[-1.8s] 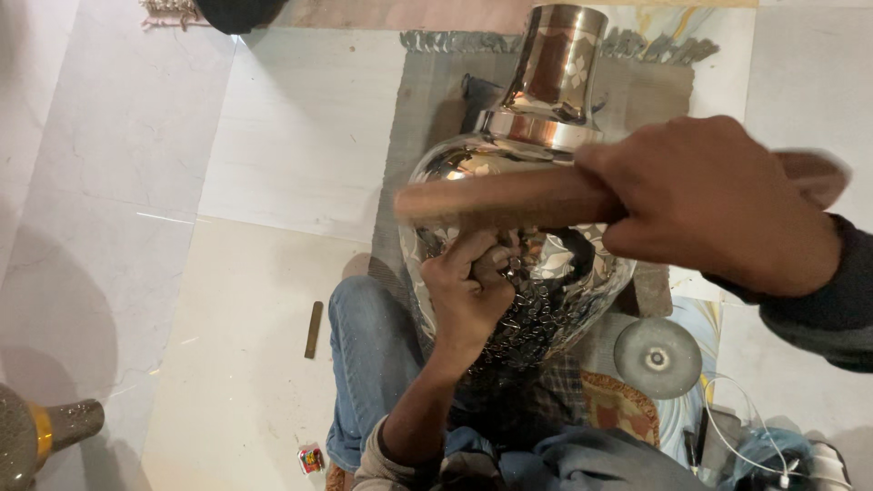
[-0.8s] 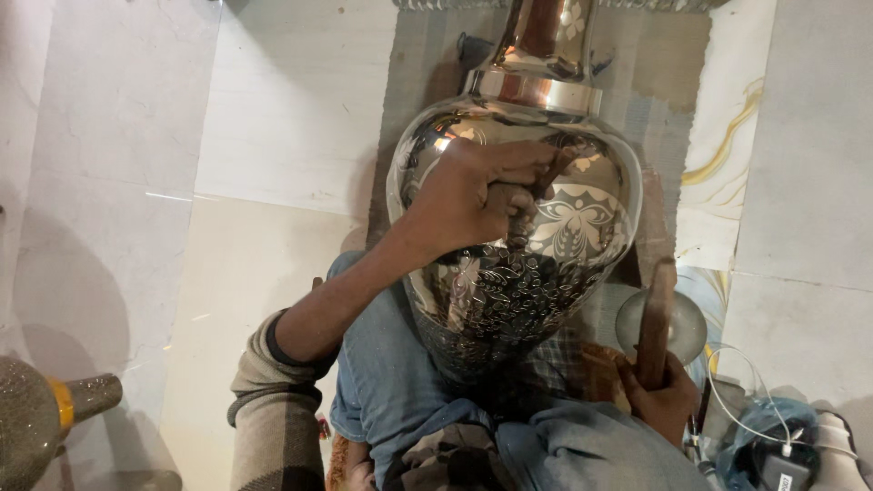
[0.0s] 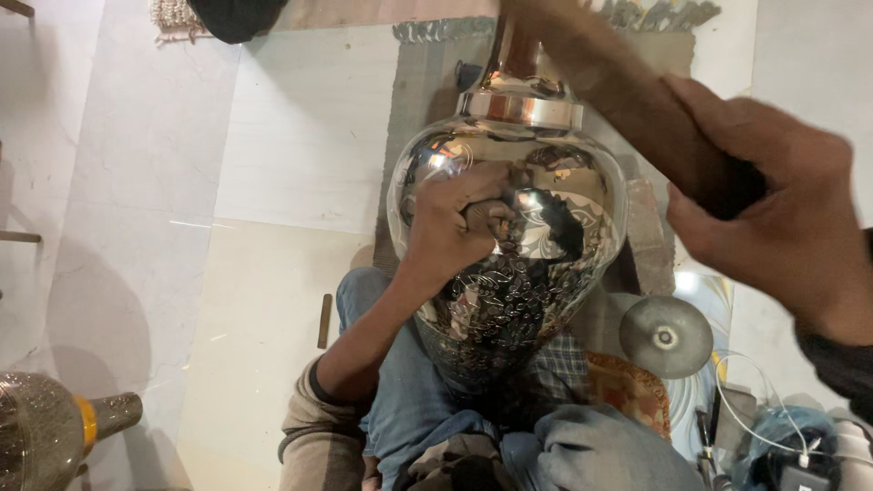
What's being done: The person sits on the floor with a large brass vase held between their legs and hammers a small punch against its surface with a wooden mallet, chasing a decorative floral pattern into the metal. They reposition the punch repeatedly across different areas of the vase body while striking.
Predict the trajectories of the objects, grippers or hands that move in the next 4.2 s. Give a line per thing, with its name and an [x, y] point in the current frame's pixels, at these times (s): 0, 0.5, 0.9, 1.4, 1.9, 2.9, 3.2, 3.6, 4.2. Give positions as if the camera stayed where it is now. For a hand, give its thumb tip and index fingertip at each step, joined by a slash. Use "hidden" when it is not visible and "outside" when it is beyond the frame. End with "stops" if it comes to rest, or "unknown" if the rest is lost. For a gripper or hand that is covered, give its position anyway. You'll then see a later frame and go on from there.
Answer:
wooden mallet stick: [655, 116] [635, 122] [650, 149] [632, 271] [638, 298] [667, 285] [663, 302] [638, 277] [685, 230]
small metal punch: [510, 194] [494, 194] [530, 192] [539, 233] [532, 240] [543, 219] [546, 227] [541, 229] [531, 202]
left hand: [493, 216]/[506, 167] [485, 221]/[498, 168] [491, 223]/[528, 180] [503, 228]/[556, 229] [507, 238]/[551, 236] [510, 218]/[563, 210] [511, 221]/[569, 220] [517, 232]/[556, 229] [499, 213]/[543, 187]
right hand: [677, 182]/[674, 80] [664, 196]/[651, 111] [640, 210]/[678, 114] [625, 318]/[652, 274] [619, 326]/[647, 283] [621, 331]/[639, 291] [626, 345]/[638, 325] [631, 333]/[654, 302] [650, 279]/[683, 229]

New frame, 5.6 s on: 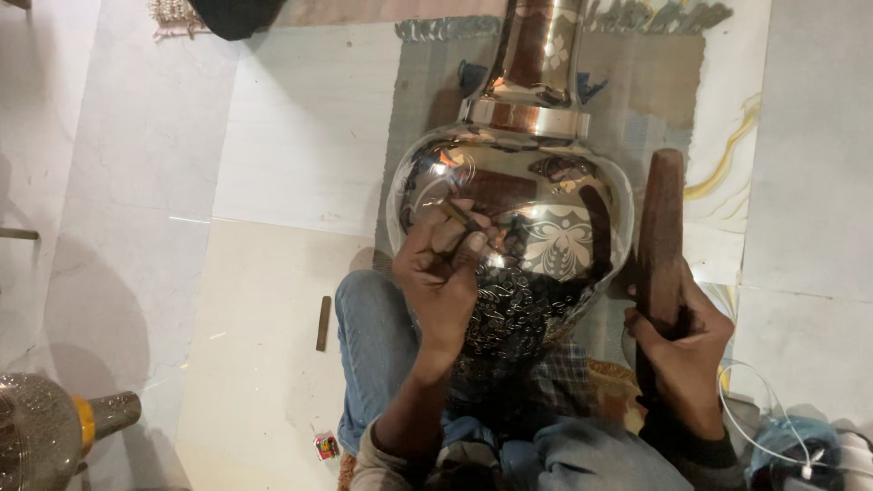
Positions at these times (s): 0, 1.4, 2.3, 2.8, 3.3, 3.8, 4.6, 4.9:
wooden mallet stick: [660, 266] [631, 171] [595, 154] [605, 190] [578, 134] [625, 148] [557, 182] [624, 179]
small metal punch: [467, 221] [484, 256] [487, 224] [462, 234] [460, 232] [462, 224] [460, 245] [460, 265]
left hand: [481, 232]/[469, 205] [468, 245]/[467, 239] [471, 252]/[491, 231] [456, 242]/[462, 225] [456, 249]/[451, 216] [454, 248]/[467, 221] [455, 254]/[450, 235] [455, 260]/[456, 242]
right hand: [628, 313]/[654, 252] [549, 214]/[447, 159] [596, 201]/[536, 121] [644, 222]/[571, 146] [622, 174]/[535, 93] [636, 196]/[556, 129] [510, 211]/[385, 173] [529, 203]/[416, 177]

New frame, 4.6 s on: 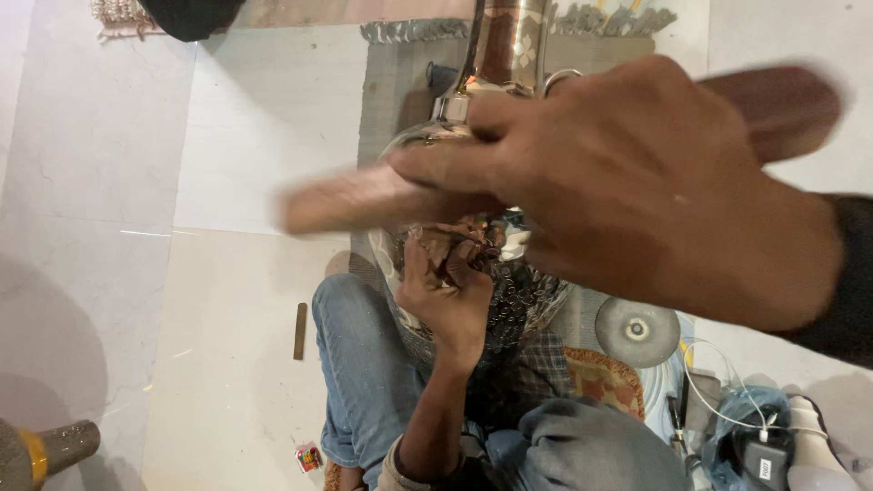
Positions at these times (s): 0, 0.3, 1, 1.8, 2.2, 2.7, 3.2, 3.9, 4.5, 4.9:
wooden mallet stick: [559, 161] [614, 157] [582, 168] [607, 162] [569, 161] [604, 162] [603, 137] [685, 158] [683, 310] [645, 250]
small metal punch: [457, 232] [456, 251] [459, 231] [470, 241] [470, 227] [475, 237] [485, 214] [525, 208] [554, 242] [548, 221]
left hand: [452, 240]/[447, 222] [451, 247]/[451, 230] [457, 241]/[459, 227] [464, 239]/[462, 231] [477, 245]/[472, 226] [469, 240]/[469, 221] [475, 235]/[490, 220] [493, 235]/[519, 211] [518, 241]/[579, 235] [510, 238]/[554, 216]
right hand: [517, 190]/[405, 159] [530, 184]/[427, 163] [583, 201]/[532, 133] [511, 197]/[431, 156] [530, 178]/[437, 151] [543, 208]/[454, 158] [620, 155]/[553, 97] [672, 214]/[683, 130] [631, 346]/[655, 317] [663, 287]/[675, 226]

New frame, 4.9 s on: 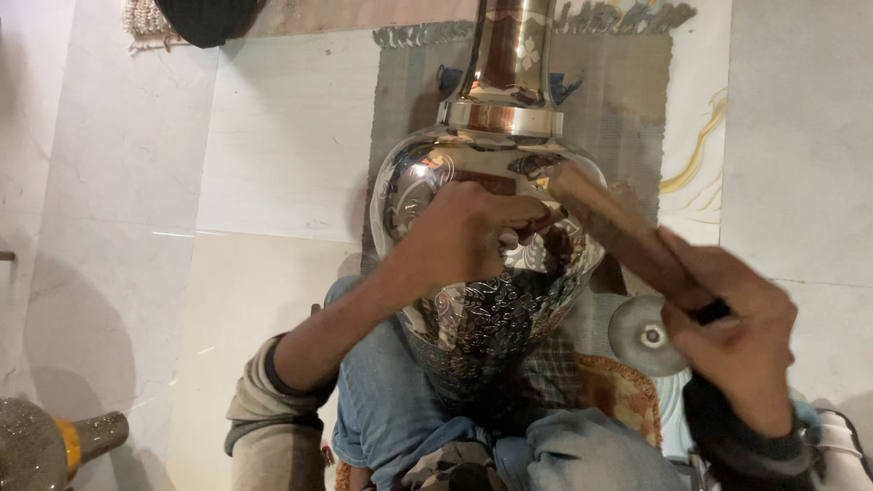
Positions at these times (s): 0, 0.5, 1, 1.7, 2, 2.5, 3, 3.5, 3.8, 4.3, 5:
wooden mallet stick: [648, 255] [699, 230] [640, 304] [648, 290] [709, 285] [634, 270] [655, 306] [613, 337] [600, 330] [628, 318] [680, 359]
small metal punch: [540, 224] [454, 184] [545, 217] [549, 225] [555, 228] [545, 222] [560, 253] [532, 284] [530, 282] [549, 274] [552, 263]
left hand: [500, 242]/[546, 218] [481, 211]/[476, 177] [500, 240]/[554, 203] [510, 235]/[563, 217] [497, 235]/[558, 216] [511, 234]/[562, 215] [517, 242]/[565, 253] [503, 264]/[522, 293] [500, 257]/[520, 286] [513, 263]/[546, 284] [518, 260]/[544, 276]
right hand: [668, 297]/[681, 229] [649, 263]/[668, 233] [614, 356]/[648, 309] [663, 349]/[695, 286] [650, 349]/[684, 295] [653, 325]/[676, 268] [619, 346]/[654, 295] [594, 337]/[623, 319] [589, 334]/[617, 319] [580, 327]/[599, 328] [602, 312]/[615, 323]

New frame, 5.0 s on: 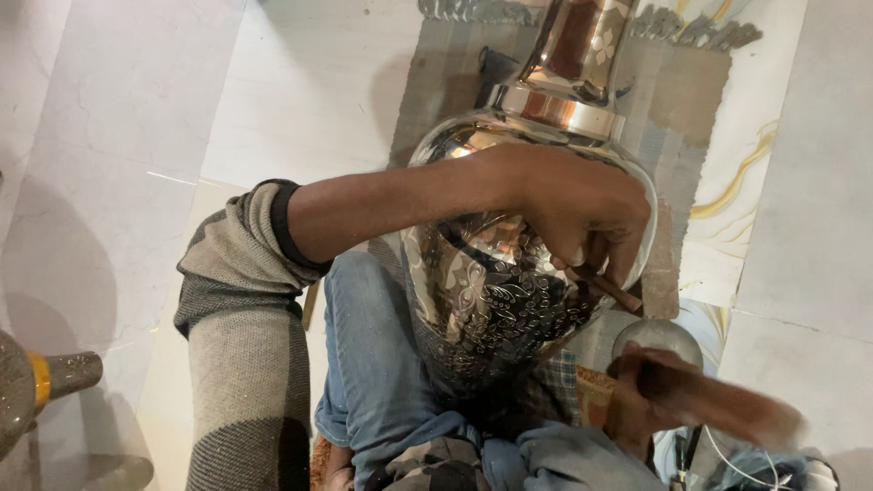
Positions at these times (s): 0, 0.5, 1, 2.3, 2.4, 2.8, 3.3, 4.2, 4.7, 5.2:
wooden mallet stick: [709, 402] [756, 365] [717, 243] [707, 258] [771, 251] [689, 283] [737, 251] [802, 231] [713, 184] [676, 175]
small metal punch: [610, 288] [615, 266] [588, 216] [593, 222] [590, 224] [601, 206] [604, 210] [591, 216] [569, 204] [507, 192]
left hand: [571, 278]/[599, 301] [564, 244]/[617, 263] [546, 226]/[603, 199] [542, 236]/[607, 207] [537, 237]/[601, 213] [551, 219]/[608, 188] [536, 214]/[607, 192] [543, 226]/[594, 205] [522, 224]/[570, 187] [491, 225]/[499, 166]
right hand: [630, 339]/[643, 353] [639, 330]/[656, 340] [728, 308]/[739, 290] [712, 303]/[730, 286] [701, 295]/[719, 287] [674, 325]/[683, 314] [704, 295]/[715, 281] [711, 304]/[723, 285] [707, 245]/[708, 213] [680, 218]/[689, 189]

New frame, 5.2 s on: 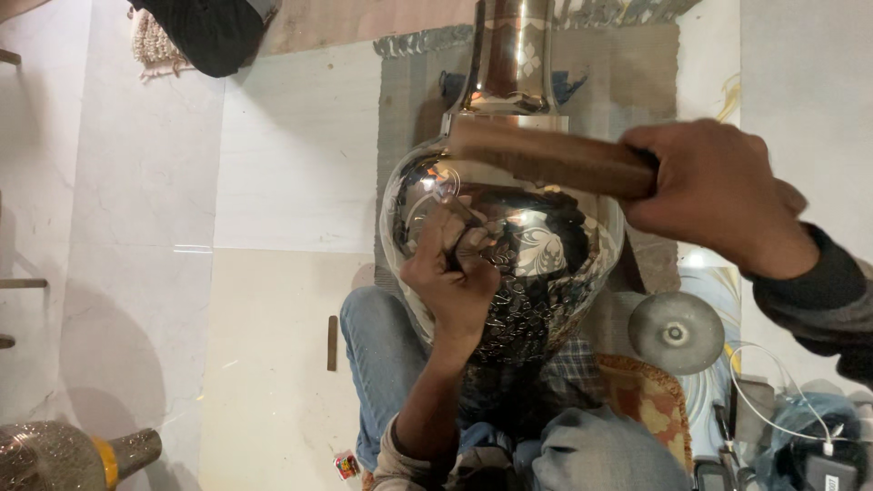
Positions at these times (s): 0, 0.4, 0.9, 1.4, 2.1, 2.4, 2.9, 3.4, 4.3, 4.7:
wooden mallet stick: [614, 166] [569, 79] [642, 132] [656, 236] [758, 261] [650, 200] [661, 161] [631, 115] hidden hidden
small metal punch: [467, 214] [477, 211] [502, 213] [524, 224] [542, 226] [537, 217] [486, 210] [495, 214] [455, 132] [430, 167]
large shiny engraved brass vase: [502, 229] [502, 229] [502, 229] [502, 229] [502, 229] [502, 229] [502, 229] [502, 229] [482, 233] [449, 258]
left hand: [461, 244]/[454, 194] [470, 228]/[476, 199] [486, 232]/[507, 204] [491, 244]/[531, 214] [497, 230]/[552, 209] [496, 232]/[538, 209] [470, 237]/[485, 195] [480, 221]/[493, 195] [468, 171]/[469, 139] [434, 199]/[435, 178]
right hand: [626, 204]/[629, 176] [602, 146]/[606, 109] [656, 206]/[665, 175] [675, 282]/[687, 264] [648, 287]/[659, 288] [660, 242]/[675, 222] [675, 186]/[686, 160] [660, 209]/[664, 166] [598, 373]/[605, 367] [559, 427]/[563, 425]

